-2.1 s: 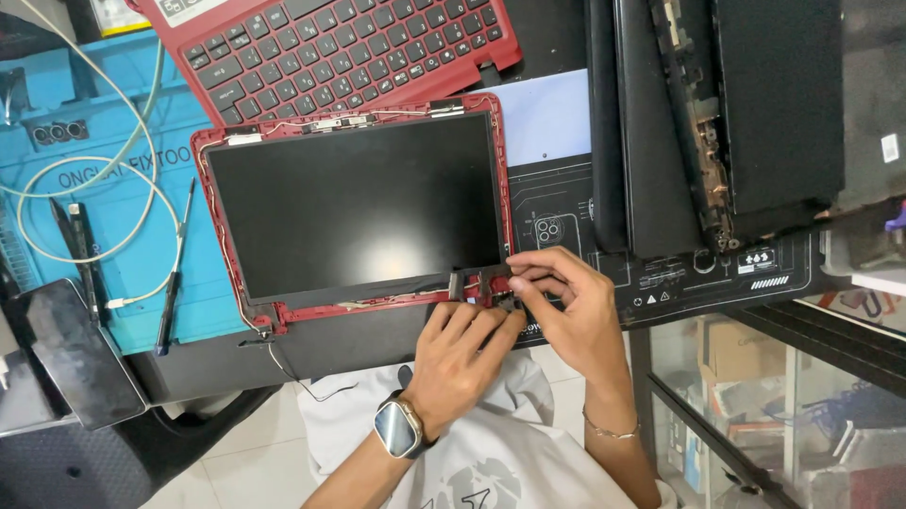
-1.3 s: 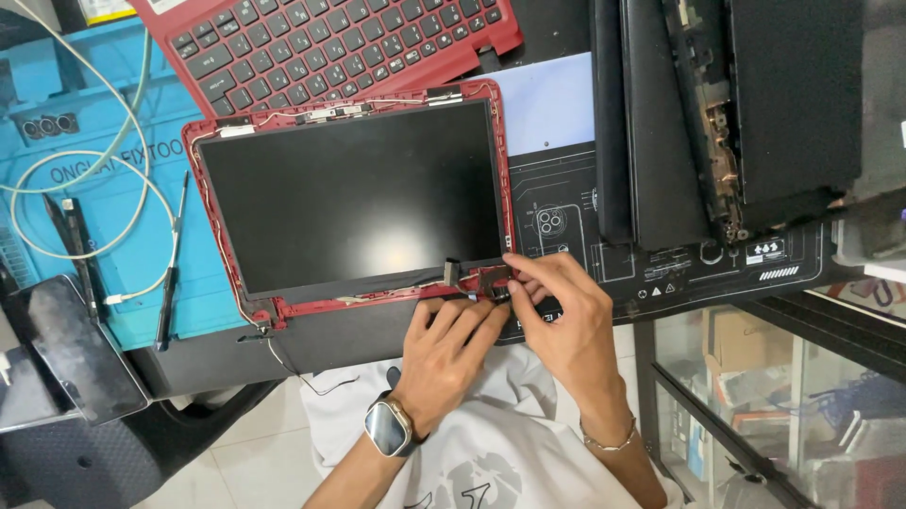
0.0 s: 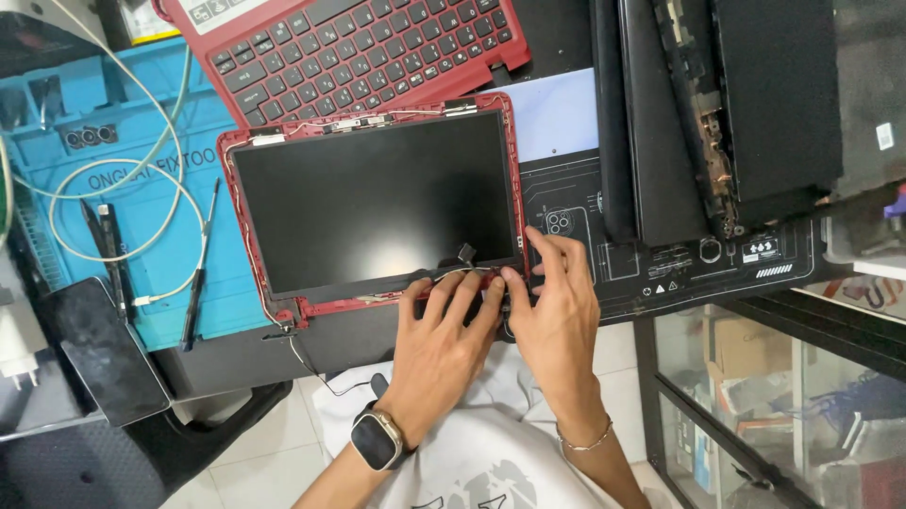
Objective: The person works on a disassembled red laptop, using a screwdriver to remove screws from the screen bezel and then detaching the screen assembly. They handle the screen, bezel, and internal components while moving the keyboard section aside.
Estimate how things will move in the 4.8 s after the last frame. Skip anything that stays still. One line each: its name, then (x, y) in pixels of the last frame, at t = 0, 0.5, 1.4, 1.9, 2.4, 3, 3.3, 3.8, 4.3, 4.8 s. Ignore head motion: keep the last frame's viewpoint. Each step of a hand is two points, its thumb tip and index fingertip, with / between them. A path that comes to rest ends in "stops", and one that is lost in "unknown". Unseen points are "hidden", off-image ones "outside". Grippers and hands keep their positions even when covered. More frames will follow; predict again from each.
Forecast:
red laptop screen assembly: (375, 209) (372, 224) (345, 197) (368, 222) (356, 239) (368, 244) (405, 298) (393, 296) (365, 210) (384, 196)
red laptop keyboard section: (347, 49) (347, 49) (347, 49) (298, 2) outside outside (244, 20) (399, 79) (705, 32) (750, 37)
left hand: (482, 324)/(495, 280) (299, 264)/(227, 234) (176, 187)/(149, 172) (247, 33)/outside outside (62, 19)/(98, 23) (58, 26)/(92, 30) outside (505, 22)/(493, 16) (613, 192)/(614, 152)
right hand: (505, 270)/(528, 228) (510, 275)/(534, 223) (501, 235)/(507, 185) (510, 275)/(516, 228) (503, 277)/(504, 240) (513, 287)/(512, 251) (561, 328)/(555, 288) (526, 309)/(527, 271) (505, 279)/(508, 241) (522, 273)/(523, 240)

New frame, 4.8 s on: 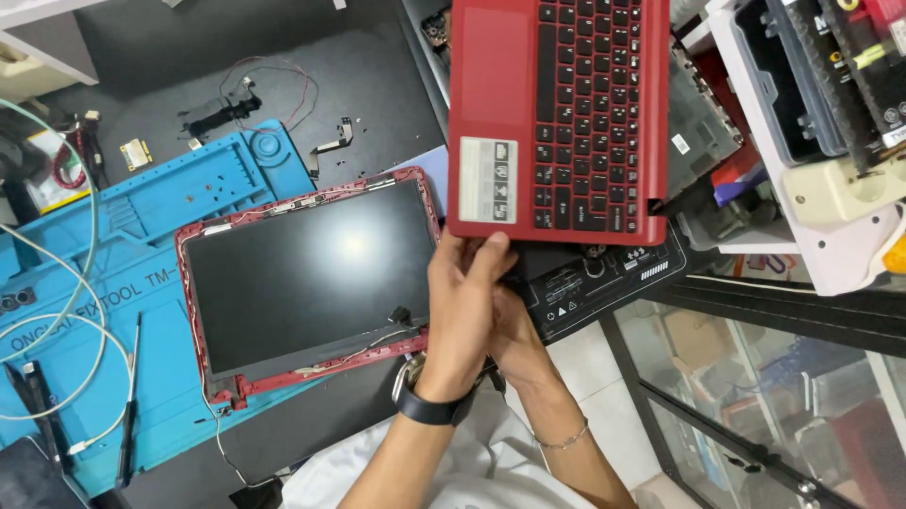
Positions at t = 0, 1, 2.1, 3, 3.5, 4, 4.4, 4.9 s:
red laptop screen assembly: (311, 286) (338, 341) (317, 292) (286, 287) stops
red laptop keyboard section: (561, 99) (588, 129) stops
black-handled screwdriver: (132, 403) (132, 403) (134, 417) (341, 247) (306, 282) (309, 317) (309, 328) (300, 337)
left hand: (489, 236)/(485, 205) (214, 392)/(174, 364) (153, 430)/(129, 434) (342, 270)/(335, 254) (291, 297)/(290, 289) (295, 327)/(294, 322) (297, 336)/(294, 329) (294, 352)/(288, 332)
right hand: (459, 322)/(456, 292) (474, 354)/(469, 315) (442, 310)/(442, 270) (428, 313)/(434, 273) (428, 322)/(438, 269) (436, 310)/(433, 290) (434, 312)/(435, 300) (428, 317)/(432, 303)

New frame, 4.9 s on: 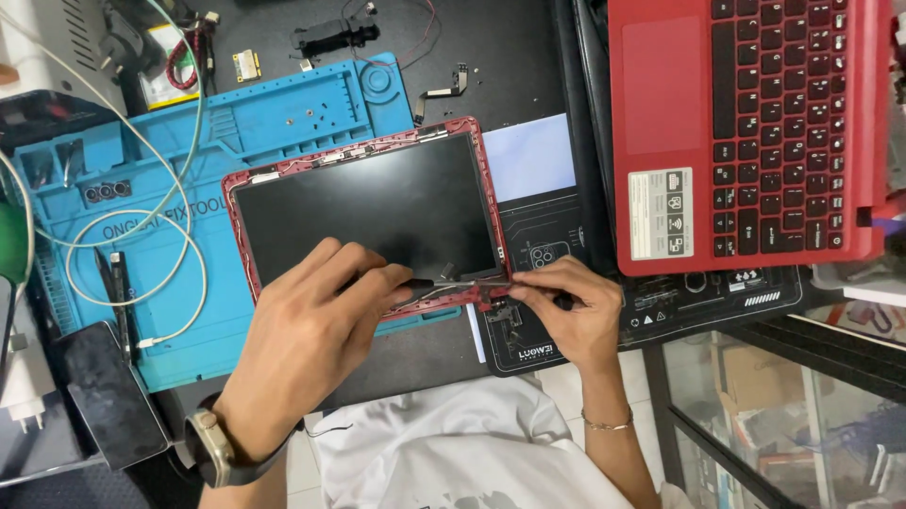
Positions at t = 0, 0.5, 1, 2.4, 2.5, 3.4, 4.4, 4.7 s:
black-handled screwdriver: (428, 283) (443, 283) (462, 278) hidden hidden hidden (353, 115) (357, 117)
left hand: (400, 296)/(399, 275) (396, 344)/(412, 304) (423, 341)/(427, 316) (476, 334)/(466, 327) (483, 342)/(474, 330) (477, 328)/(473, 295) (335, 126)/(307, 127) (340, 126)/(313, 127)
right hand: (514, 287)/(523, 274) (500, 296)/(492, 282) (506, 301)/(496, 282) (513, 308)/(512, 290) (502, 314)/(507, 289) (507, 312)/(510, 274) (465, 320)/(463, 288) (445, 322)/(451, 281)

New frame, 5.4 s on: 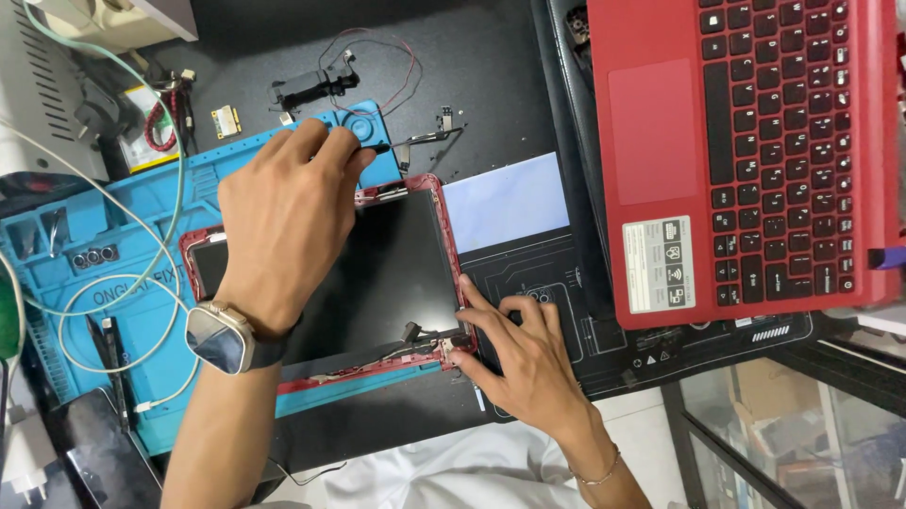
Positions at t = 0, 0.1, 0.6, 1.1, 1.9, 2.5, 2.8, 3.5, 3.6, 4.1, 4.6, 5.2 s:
black-handled screwdriver: (385, 148) (388, 146) (387, 260) (380, 292) (348, 256) (368, 193) (353, 193) (343, 200) (339, 200) (315, 219) (292, 239) (313, 308)
left hand: (368, 155)/(341, 164) (369, 153)/(346, 160) (346, 254)/(335, 251) (343, 288)/(329, 287) (316, 272)/(302, 272) (342, 198)/(327, 198) (325, 198)/(315, 201) (316, 204)/(305, 205) (310, 207)/(299, 208) (270, 228)/(263, 233) (246, 250)/(239, 249) (266, 327)/(262, 302)
right hand: (451, 360)/(463, 319) (450, 358)/(464, 317) (496, 287)/(517, 242) (489, 296)/(488, 282) (508, 239)/(502, 221) (480, 164)/(467, 145) (466, 180)/(457, 152) (464, 159)/(462, 156) (466, 156)/(464, 148) (442, 181)/(449, 162) (434, 203)/(439, 186) (448, 273)/(451, 261)

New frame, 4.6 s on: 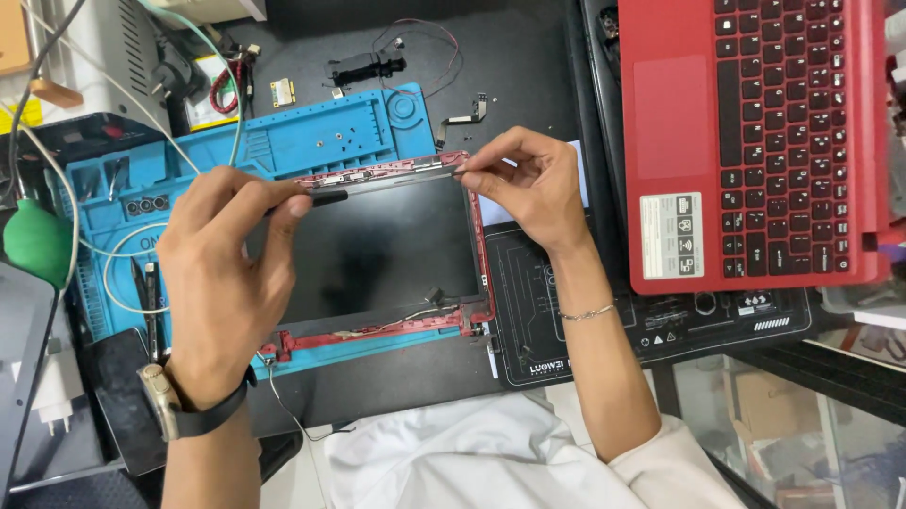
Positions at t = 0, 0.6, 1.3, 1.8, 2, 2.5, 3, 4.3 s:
black-handled screwdriver: (344, 195) (363, 255) (436, 323) hidden hidden hidden hidden hidden
left hand: (302, 200)/(296, 198) (319, 268)/(321, 243) (394, 367)/(408, 333) (440, 378)/(443, 357) (446, 375)/(441, 365) (455, 372)/(452, 354) (463, 366)/(457, 352) (466, 374)/(461, 357)
right hand: (468, 180)/(476, 165) (477, 247)/(480, 235) (491, 332)/(483, 286) (495, 324)/(483, 302) stops

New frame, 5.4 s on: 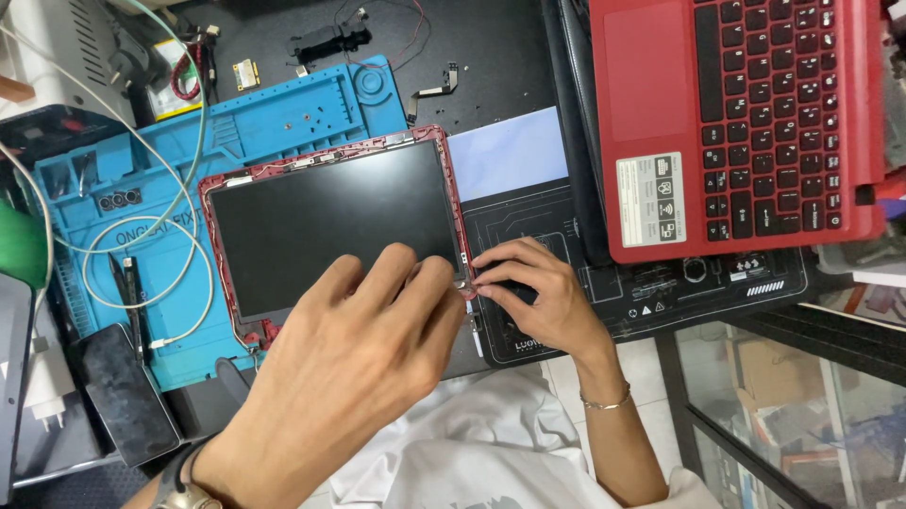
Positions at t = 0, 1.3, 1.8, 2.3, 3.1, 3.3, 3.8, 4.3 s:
left hand: (415, 332)/(418, 298) (417, 338)/(412, 317) (427, 333)/(422, 308) (420, 330)/(413, 310) (423, 331)/(420, 305) (428, 331)/(425, 305) (420, 335)/(416, 317) (422, 337)/(417, 315)
right hand: (480, 292)/(480, 283) (474, 311)/(463, 268) (474, 302)/(465, 279) (474, 303)/(463, 280) (472, 301)/(464, 279) (473, 301)/(465, 279) (472, 305)/(469, 287) (473, 303)/(481, 292)

